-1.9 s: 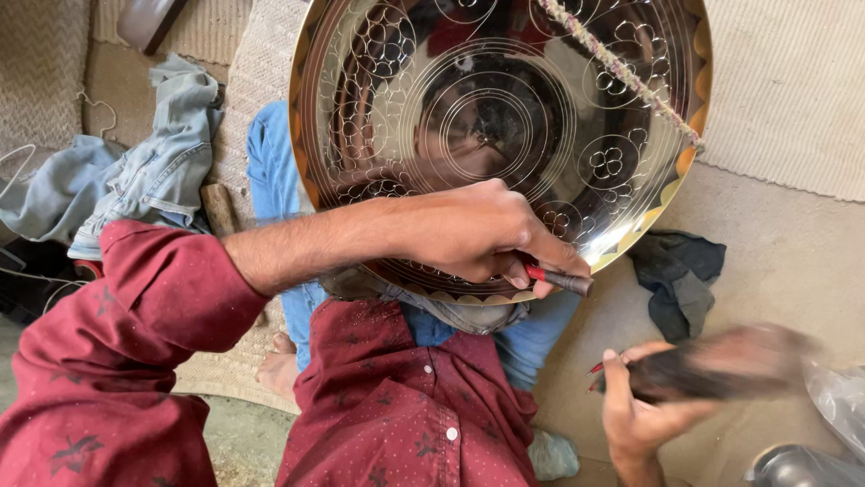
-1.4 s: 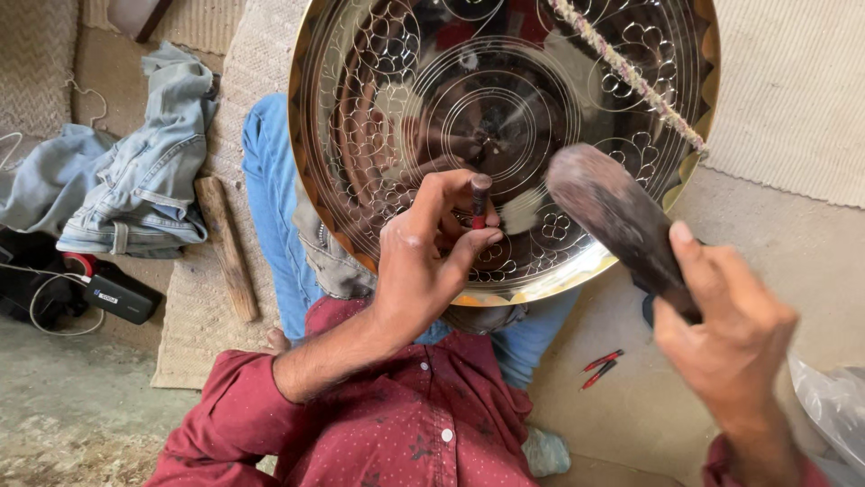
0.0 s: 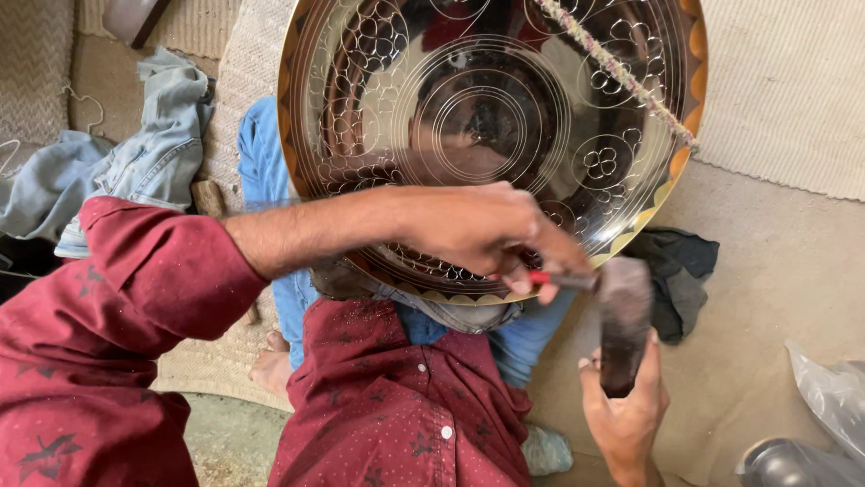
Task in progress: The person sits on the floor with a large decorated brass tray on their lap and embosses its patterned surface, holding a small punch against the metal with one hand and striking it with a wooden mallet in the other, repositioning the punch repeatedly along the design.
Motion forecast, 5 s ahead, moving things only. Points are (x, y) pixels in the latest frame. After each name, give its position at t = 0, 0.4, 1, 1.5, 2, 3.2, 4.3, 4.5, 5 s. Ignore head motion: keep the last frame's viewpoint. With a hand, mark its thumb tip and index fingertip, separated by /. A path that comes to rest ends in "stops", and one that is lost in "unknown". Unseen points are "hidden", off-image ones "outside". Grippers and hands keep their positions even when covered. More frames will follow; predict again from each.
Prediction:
small metal punch with red band: (558, 279) (562, 292) (552, 247) (499, 209) (500, 210) (560, 278) (577, 270) (573, 293) (574, 291)
dark wooden mallet: (623, 325) (737, 407) (723, 271) (646, 223) (634, 196) (636, 314) (651, 343) (671, 357) (690, 359)
left hand: (532, 293)/(601, 284) (525, 301)/(603, 295) (524, 266)/(578, 223) (503, 239)/(499, 183) (509, 237)/(493, 184) (528, 281)/(598, 279) (540, 287)/(619, 264) (535, 303)/(620, 305) (533, 290)/(612, 293)
right hand: (589, 365)/(649, 335) (626, 372)/(722, 378) (647, 328)/(712, 270) (671, 293)/(688, 209) (712, 264)/(670, 159) (615, 360)/(683, 320) (603, 361)/(682, 353) (615, 368)/(710, 373) (619, 355)/(720, 360)

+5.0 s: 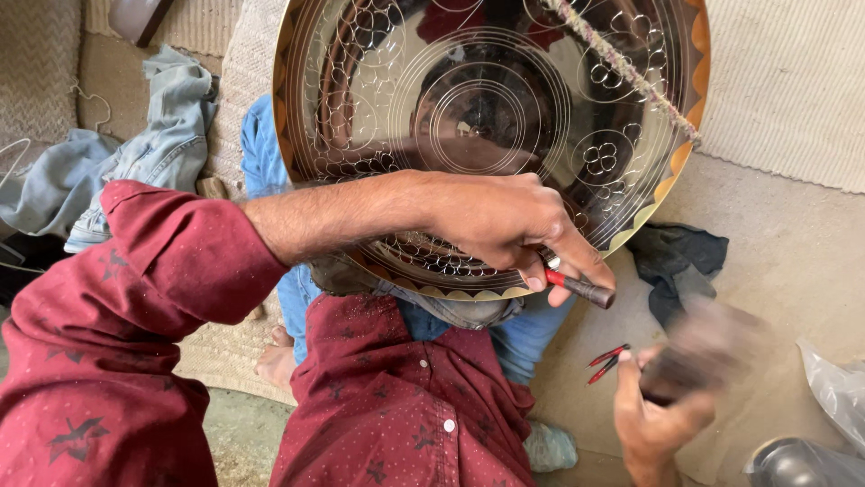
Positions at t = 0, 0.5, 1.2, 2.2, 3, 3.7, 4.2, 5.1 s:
small metal punch with red band: (577, 285) (570, 243) (532, 212) (494, 203) (560, 219) (582, 286) (583, 249) (492, 197)
dark wooden mallet: (696, 354) (745, 289) (641, 192) (646, 176) (670, 227) (742, 368) (700, 299) (633, 158)
left hand: (535, 284)/(615, 287) (543, 261)/(602, 213) (519, 234)/(544, 170) (513, 224)/(492, 178) (545, 246)/(578, 187) (544, 289)/(623, 298) (550, 255)/(628, 237) (504, 221)/(489, 177)
right hand: (623, 351)/(726, 355) (659, 324)/(776, 286) (698, 269)/(703, 175) (767, 244)/(696, 156) (699, 308)/(759, 203) (642, 351)/(759, 363) (640, 334)/(737, 307) (745, 233)/(685, 122)

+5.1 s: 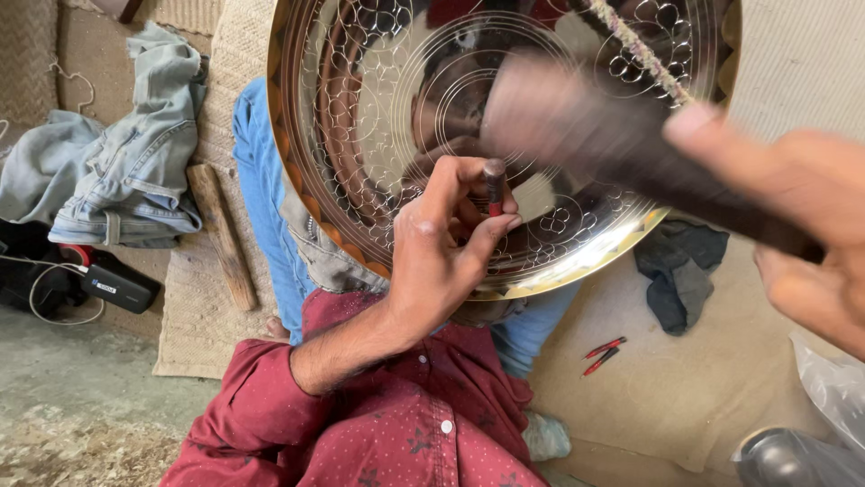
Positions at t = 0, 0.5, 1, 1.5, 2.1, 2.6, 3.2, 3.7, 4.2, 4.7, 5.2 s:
small metal punch with red band: (495, 191) (548, 186) (587, 239) (571, 278) (583, 275) (575, 280) (552, 186) (510, 179) (563, 200) (569, 270) (579, 240)
dark wooden mallet: (642, 153) (809, 241) (720, 353) (625, 324) (640, 335) (670, 367) (701, 206) (644, 183) (795, 343) (633, 309) (688, 306)
left hand: (506, 215)/(492, 170) (550, 213)/(573, 157) (546, 255)/(634, 226) (539, 277)/(620, 294) (547, 279)/(628, 295) (539, 280)/(614, 303) (520, 209)/(567, 154) (512, 201)/(505, 143) (542, 222)/(588, 176) (532, 276)/(611, 277) (547, 247)/(631, 234)
right hand: (753, 233)/(700, 117) (705, 333)/(731, 262) (611, 355)/(716, 354) (593, 344)/(666, 356) (585, 341)/(664, 352) (599, 333)/(697, 365) (690, 285)/(778, 200) (749, 261)/(710, 155) (746, 326)/(770, 325) (596, 328)/(662, 319) (622, 321)/(724, 327)

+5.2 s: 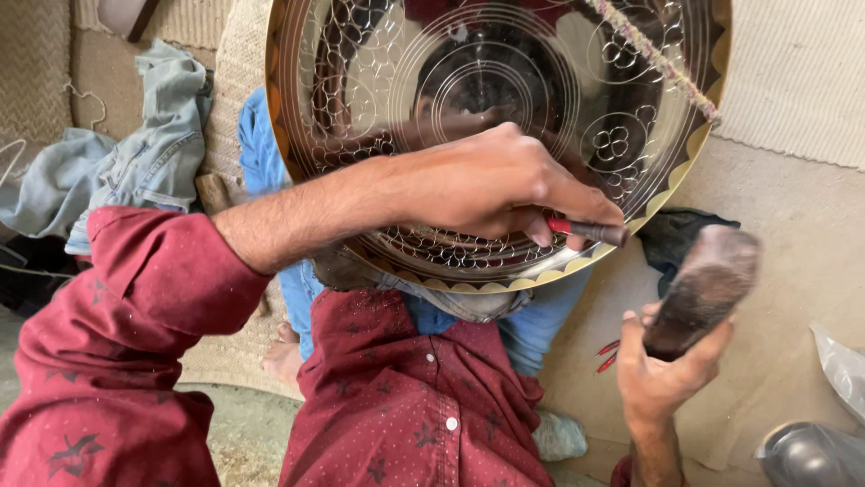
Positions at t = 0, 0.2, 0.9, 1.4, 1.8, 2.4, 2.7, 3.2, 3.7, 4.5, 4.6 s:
large decorated brass tray: (493, 106) (493, 106) (493, 106) (493, 106) (493, 106) (493, 106) (472, 87) (484, 85) (477, 93) (488, 92) (488, 92)
small metal punch with red band: (584, 230) (585, 242) (552, 180) (492, 167) (406, 143) outside outside outside outside (473, 179) (470, 177)
dark wooden mallet: (700, 295) (751, 367) (778, 178) (635, 132) (671, 176) (570, 331) (574, 340) (574, 340) (574, 340) (627, 310) (693, 325)
left hand: (552, 239)/(636, 221) (534, 245)/(621, 234) (525, 196)/(568, 151) (502, 189)/(487, 144) (446, 165)/(405, 130) outside outside outside outside (469, 214)/(487, 151) (469, 210)/(482, 148)
right hand: (633, 315)/(739, 316) (663, 329)/(814, 366) (688, 265)/(786, 191) (762, 224)/(704, 112) (720, 224)/(750, 142) (576, 328)/(594, 279) (661, 184)/(662, 175) (601, 208)/(596, 246) (629, 195)/(630, 215) (595, 307)/(616, 284) (626, 312)/(668, 295)

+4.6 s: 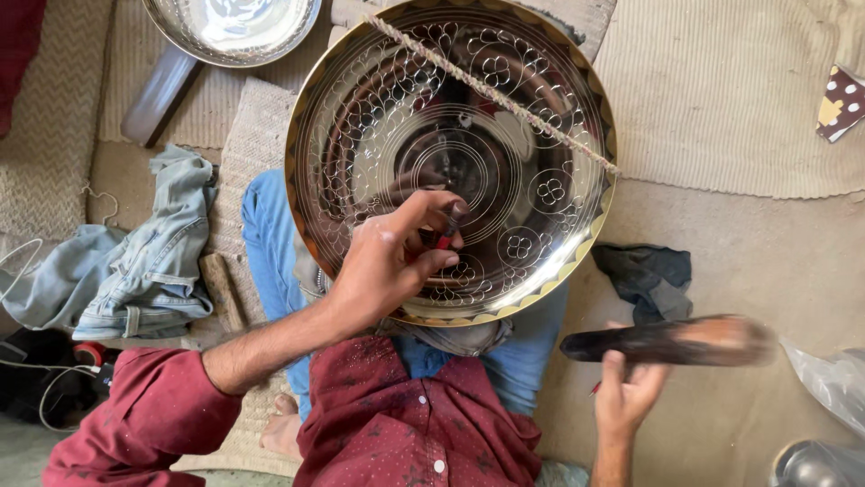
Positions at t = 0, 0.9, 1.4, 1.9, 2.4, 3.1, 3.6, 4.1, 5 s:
small metal punch with red band: (449, 230) (430, 231) (446, 233) (484, 252) (497, 274) (500, 307) (500, 302) (486, 263) (443, 223)
dark wooden mallet: (666, 344) (628, 191) (560, 209) (576, 271) (598, 308) (628, 351) (567, 343) (562, 290) (550, 186)
left hand: (451, 259)/(456, 205) (445, 253)/(426, 202) (453, 253)/(446, 207) (472, 278)/(501, 229) (473, 290)/(525, 259) (470, 312)/(535, 306) (472, 305)/(532, 296) (470, 271)/(503, 237) (451, 248)/(441, 201)
right hand: (607, 342)/(641, 321) (606, 279)/(675, 201) (618, 282)/(598, 183) (614, 336)/(624, 259) (590, 363)/(639, 300) (564, 369)/(624, 354) (560, 368)/(593, 351) (579, 342)/(610, 292) (624, 273)/(571, 183)

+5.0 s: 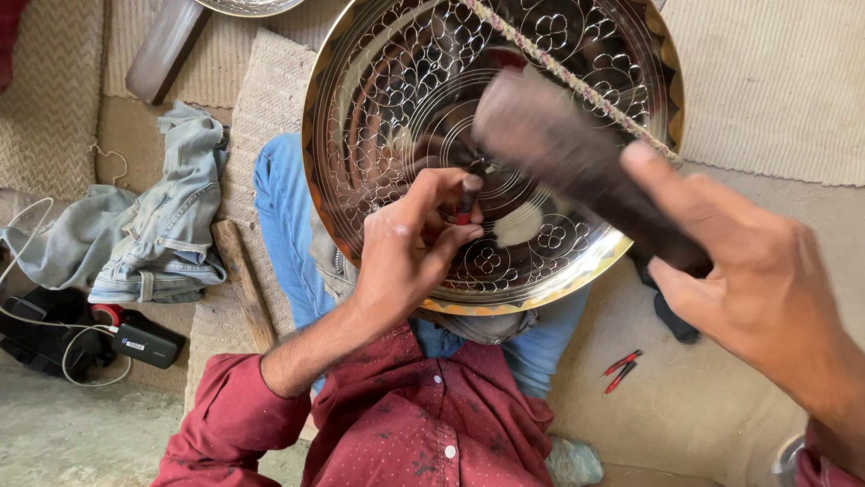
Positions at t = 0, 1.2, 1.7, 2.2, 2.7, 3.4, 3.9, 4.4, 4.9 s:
small metal punch with red band: (466, 203) (528, 274) (526, 280) (504, 223) (449, 195) (527, 253) (530, 280) (519, 230) (498, 204)
dark wooden mallet: (591, 172) (601, 308) (632, 338) (668, 224) (729, 138) (645, 275) (688, 367) (607, 263) (634, 217)
left hand: (473, 230)/(465, 180) (501, 282)/(563, 265) (497, 280)/(560, 277) (483, 239)/(516, 198) (465, 217)/(448, 176) (507, 253)/(554, 230) (502, 273)/(567, 279) (499, 235)/(540, 205) (487, 220)/(516, 179)
right hand: (660, 268)/(613, 167) (579, 351)/(639, 313) (581, 348)/(650, 333) (632, 300)/(664, 230) (653, 237)/(749, 127) (629, 326)/(663, 265) (594, 353)/(681, 344) (621, 313)/(677, 261) (643, 283)/(680, 208)

